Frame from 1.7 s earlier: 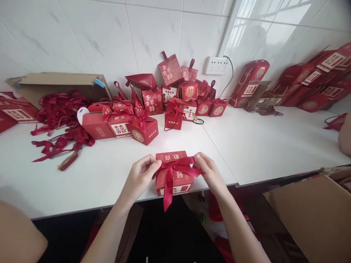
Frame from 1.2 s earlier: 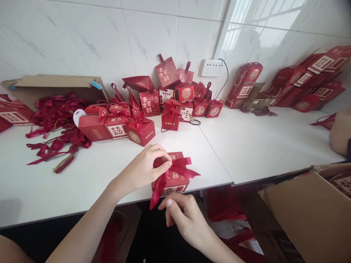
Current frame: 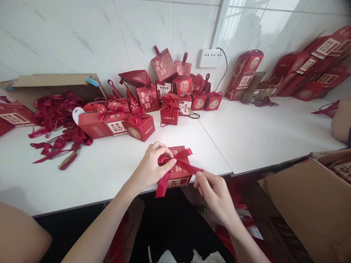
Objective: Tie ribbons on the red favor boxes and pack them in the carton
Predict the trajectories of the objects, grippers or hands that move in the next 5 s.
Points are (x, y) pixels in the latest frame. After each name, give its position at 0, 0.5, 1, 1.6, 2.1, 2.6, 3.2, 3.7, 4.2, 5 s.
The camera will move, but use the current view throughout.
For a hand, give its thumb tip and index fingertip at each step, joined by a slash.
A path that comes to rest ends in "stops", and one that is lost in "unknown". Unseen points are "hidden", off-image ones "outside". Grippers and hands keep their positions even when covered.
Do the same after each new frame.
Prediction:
red favor box with ribbon bow: (175, 167) (179, 166) (178, 168) (178, 168) (178, 167) (178, 167) (179, 168) (180, 168) (181, 167) (183, 164)
left hand: (174, 159)/(172, 160) (174, 158)/(174, 160) (176, 158)/(175, 162) (177, 158)/(176, 157) (165, 154)/(158, 167) (163, 150)/(156, 167) (163, 153)/(158, 168) (163, 153)/(157, 168) (161, 151)/(159, 160) (180, 158)/(180, 160)
right hand: (196, 172)/(200, 192) (159, 186)/(155, 208) (206, 166)/(206, 182) (203, 149)/(207, 165) (190, 147)/(200, 160) (191, 147)/(199, 161) (191, 148)/(198, 161) (192, 150)/(196, 164) (211, 150)/(211, 162) (166, 184)/(161, 188)

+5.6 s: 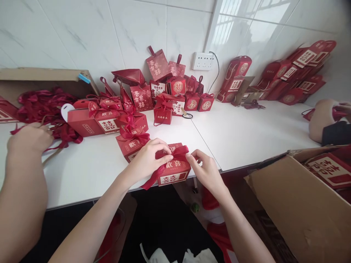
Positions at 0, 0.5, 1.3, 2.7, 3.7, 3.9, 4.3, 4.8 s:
left hand: (173, 156)/(172, 157) (172, 154)/(171, 153) (163, 148)/(156, 151) (159, 152)/(154, 163) (163, 175)/(161, 184) (165, 152)/(164, 155) (173, 158)/(172, 160) (173, 157)/(171, 160)
right hand: (189, 153)/(192, 163) (197, 150)/(203, 166) (181, 146)/(191, 158) (186, 147)/(192, 160) (162, 189)/(162, 170) (169, 178)/(162, 173) (171, 180)/(165, 179) (167, 185)/(163, 184)

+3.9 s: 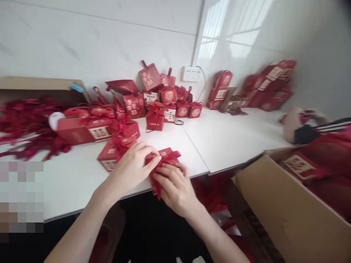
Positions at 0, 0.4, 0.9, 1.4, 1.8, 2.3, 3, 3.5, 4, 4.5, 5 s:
left hand: (155, 157)/(155, 161) (164, 163)/(163, 165) (164, 163)/(162, 165) (164, 163)/(163, 166) (166, 164)/(164, 166) (167, 163)/(165, 165) (157, 158)/(150, 167) (153, 158)/(151, 169) (155, 159)/(150, 171) (155, 157)/(150, 169) (155, 157)/(149, 168)
right hand: (160, 182)/(153, 177) (162, 185)/(156, 183) (158, 189)/(154, 188) (154, 193)/(150, 192) (190, 211)/(176, 187) (180, 171)/(192, 184) (173, 153)/(181, 163) (177, 152)/(182, 163) (185, 152)/(186, 151) (166, 181)/(159, 180) (153, 192)/(155, 193)

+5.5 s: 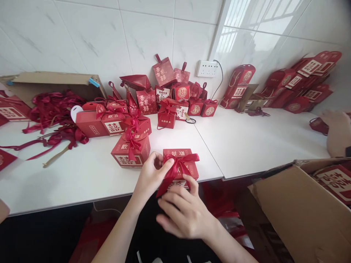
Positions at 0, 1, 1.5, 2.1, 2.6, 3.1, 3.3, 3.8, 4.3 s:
red favor box with ribbon bow: (180, 169) (180, 169) (190, 162) (220, 165) (256, 163) (290, 179) (299, 188) outside outside
left hand: (172, 158)/(163, 164) (168, 159)/(165, 164) (202, 182)/(201, 187) (237, 204)/(237, 206) (214, 167)/(213, 154) (205, 173)/(212, 162) (205, 172)/(212, 163) (322, 178)/(303, 149) unknown
right hand: (161, 215)/(162, 208) (181, 185)/(191, 146) (186, 181)/(219, 141) (208, 187)/(264, 148) (297, 166)/(250, 158) (320, 180)/(264, 167) (349, 194)/(277, 176) (317, 218)/outside unknown

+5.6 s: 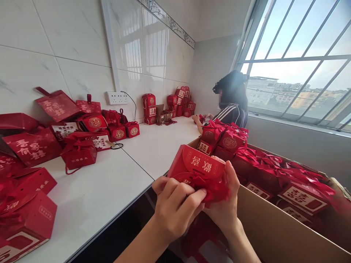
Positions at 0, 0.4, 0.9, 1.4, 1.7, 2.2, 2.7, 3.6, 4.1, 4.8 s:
red favor box with ribbon bow: (197, 174) (193, 163) (192, 162) (209, 159) (215, 157) (224, 156) (227, 149) (230, 150) (250, 158) (255, 161)
left hand: (202, 194)/(205, 192) (197, 178)/(199, 177) (195, 175)/(196, 174) (217, 177)/(220, 173) (221, 172)/(223, 168) (230, 166)/(231, 162) (239, 163)/(243, 158) (238, 161)/(241, 154) (217, 166)/(216, 166) (217, 166)/(213, 168)
right hand: (192, 192)/(229, 164) (190, 180)/(219, 154) (189, 180)/(212, 154) (208, 176)/(230, 155) (219, 171)/(236, 153) (227, 169)/(241, 152) (240, 161)/(249, 145) (232, 164)/(251, 148) (270, 158)/(249, 157) (279, 160)/(258, 160)

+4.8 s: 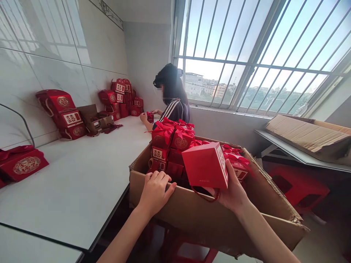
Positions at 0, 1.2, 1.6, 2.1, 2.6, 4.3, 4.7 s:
red favor box with ribbon bow: (205, 166) (221, 143) (215, 141) (195, 168) (203, 171) hidden hidden
left hand: (173, 182)/(170, 184) (196, 198)/(193, 189) (187, 202)/(188, 188) (188, 203)/(189, 186) (190, 235)/(190, 230) unknown
right hand: (222, 160)/(207, 163) (227, 142)/(230, 137) (228, 138)/(216, 138) (227, 181)/(201, 146) (206, 199)/(216, 158) outside unknown

